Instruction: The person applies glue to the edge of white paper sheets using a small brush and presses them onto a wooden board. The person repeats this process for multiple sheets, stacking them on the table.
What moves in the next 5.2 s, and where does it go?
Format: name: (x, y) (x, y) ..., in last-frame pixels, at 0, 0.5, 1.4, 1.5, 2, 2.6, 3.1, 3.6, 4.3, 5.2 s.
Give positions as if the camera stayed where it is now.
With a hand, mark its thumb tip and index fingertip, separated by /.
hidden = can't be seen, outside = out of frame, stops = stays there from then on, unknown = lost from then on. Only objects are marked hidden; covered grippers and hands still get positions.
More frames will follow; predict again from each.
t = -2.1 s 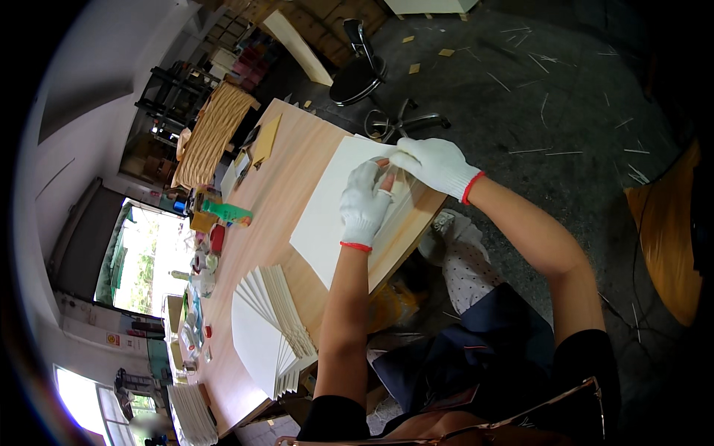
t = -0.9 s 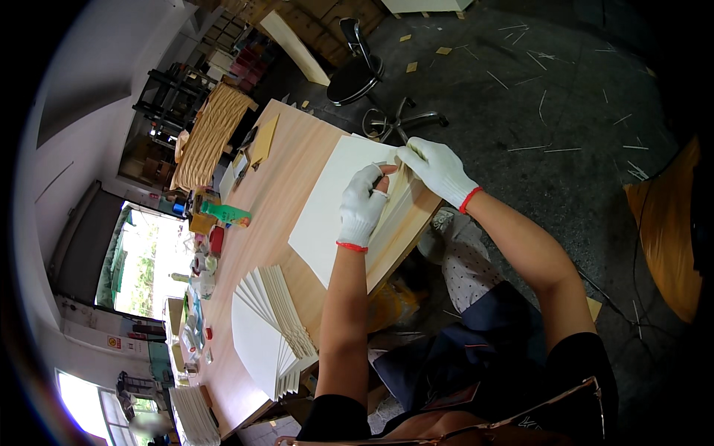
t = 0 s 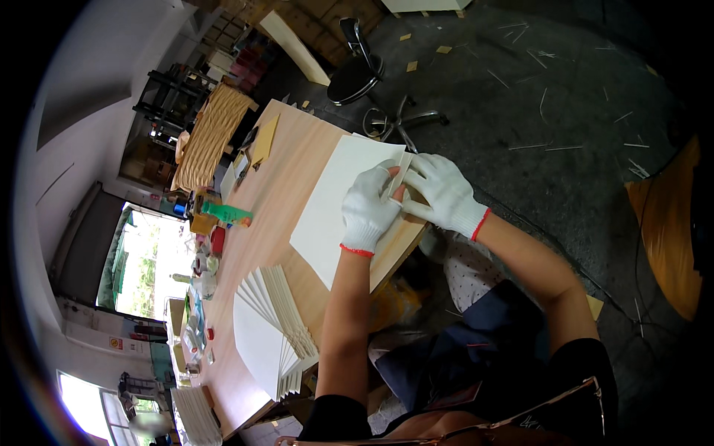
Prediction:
right hand: (403, 201)/(401, 175) (407, 188)/(408, 163) (402, 152)/(410, 159) (402, 151)/(412, 160) (402, 151)/(414, 161) (402, 152)/(412, 161) (406, 153)/(417, 159) (410, 205)/(403, 180) (412, 166)/(419, 158) (404, 152)/(412, 159)

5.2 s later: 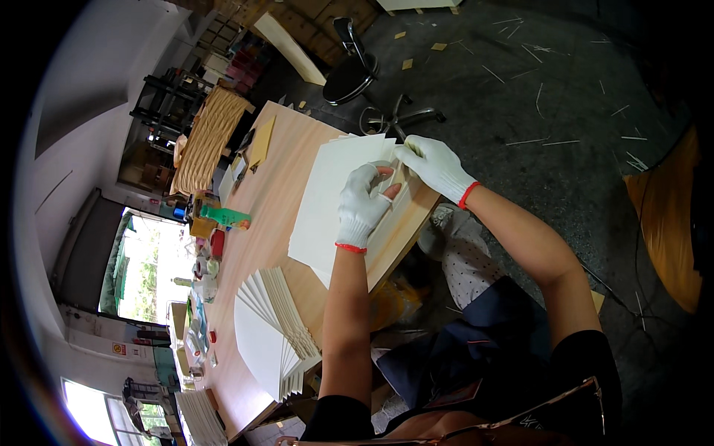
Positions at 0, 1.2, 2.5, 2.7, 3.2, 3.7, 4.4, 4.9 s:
left hand: (395, 187)/(386, 172) (394, 186)/(391, 169) (389, 182)/(384, 163) (386, 182)/(383, 166) (388, 184)/(385, 173) (386, 179)/(383, 165) (391, 185)/(385, 164) (383, 219)/(369, 201)
right hand: (400, 151)/(409, 158) (400, 152)/(408, 157) (404, 169)/(412, 156) (393, 161)/(400, 156) (399, 151)/(409, 158) (397, 151)/(408, 159) (400, 150)/(410, 156) (380, 173)/(378, 171)

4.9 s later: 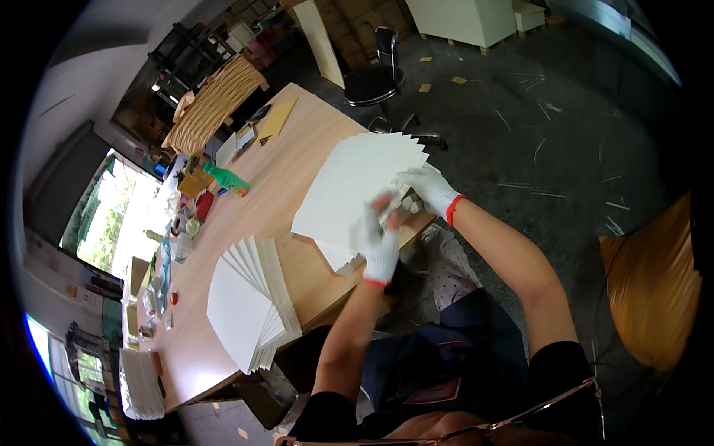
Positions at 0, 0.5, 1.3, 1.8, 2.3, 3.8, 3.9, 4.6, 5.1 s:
bundle of white paper sheets: (353, 195) (378, 216) (224, 307) (230, 310) (238, 306) stops
left hand: (395, 212)/(385, 194) (335, 278)/(366, 260) (246, 329)/(239, 328) (244, 334)/(247, 328) (317, 315)/(307, 286) (391, 184)/(398, 176) (390, 185)/(400, 175) (403, 193)/(400, 174) (393, 182)/(396, 168)
right hand: (397, 173)/(394, 172) (445, 200)/(443, 203) (446, 236)/(434, 243) (450, 237)/(437, 243) (466, 189)/(456, 195) (407, 162)/(420, 164) (409, 158)/(420, 164) (419, 156)/(425, 170) (417, 157)/(423, 167)

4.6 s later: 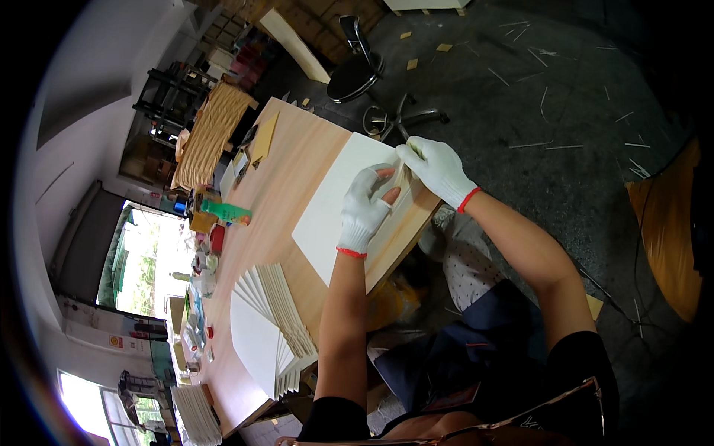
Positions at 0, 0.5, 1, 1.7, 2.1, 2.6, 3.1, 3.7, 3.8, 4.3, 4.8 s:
left hand: (395, 192)/(388, 171) (381, 183)/(382, 165) (396, 192)/(388, 175) (391, 190)/(385, 165) (388, 181)/(386, 168) (392, 178)/(385, 163) (387, 184)/(387, 169) (393, 185)/(389, 168) (389, 182)/(389, 166) (399, 190)/(392, 171) (395, 186)/(393, 166)
right hand: (401, 148)/(414, 161) (399, 150)/(411, 158) (402, 149)/(413, 159) (413, 156)/(431, 152) (410, 172)/(425, 160) (394, 156)/(405, 158) (403, 147)/(414, 160) (401, 149)/(413, 159) stops

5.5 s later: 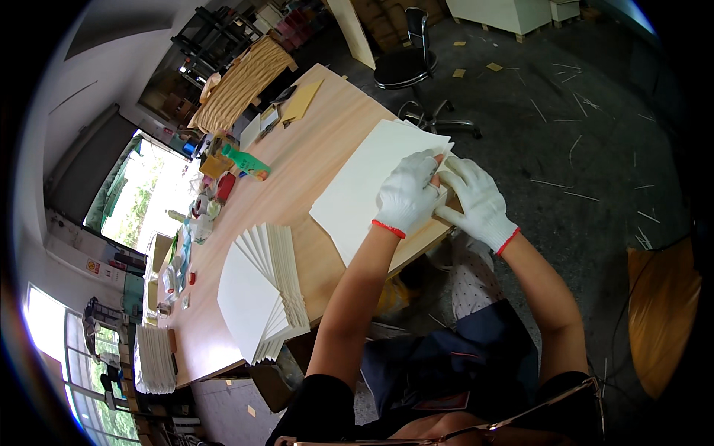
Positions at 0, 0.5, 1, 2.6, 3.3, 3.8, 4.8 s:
right hand: (442, 210)/(445, 172) (456, 165)/(466, 157) (448, 148)/(454, 161) (450, 148)/(457, 167) (448, 150)/(456, 166) (437, 198)/(441, 171) (447, 165)/(456, 158)

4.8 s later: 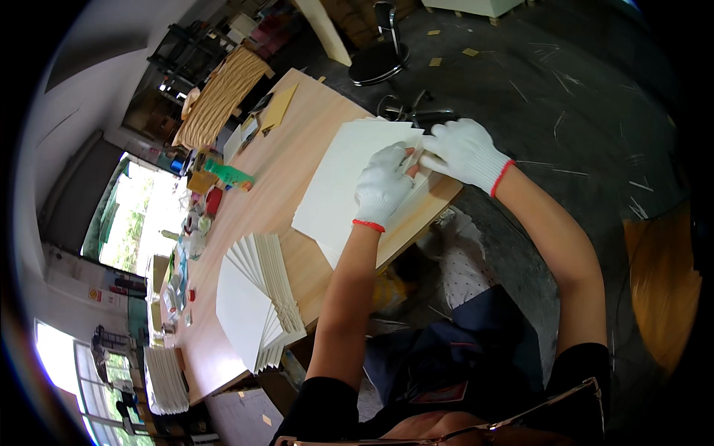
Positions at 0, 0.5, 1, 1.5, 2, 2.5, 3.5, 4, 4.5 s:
right hand: (425, 156)/(434, 148) (424, 139)/(433, 152) (425, 139)/(437, 153) (425, 139)/(438, 153) (426, 141)/(436, 153) (442, 128)/(449, 137) (428, 159)/(441, 152) (426, 143)/(431, 151) (427, 143)/(433, 150)

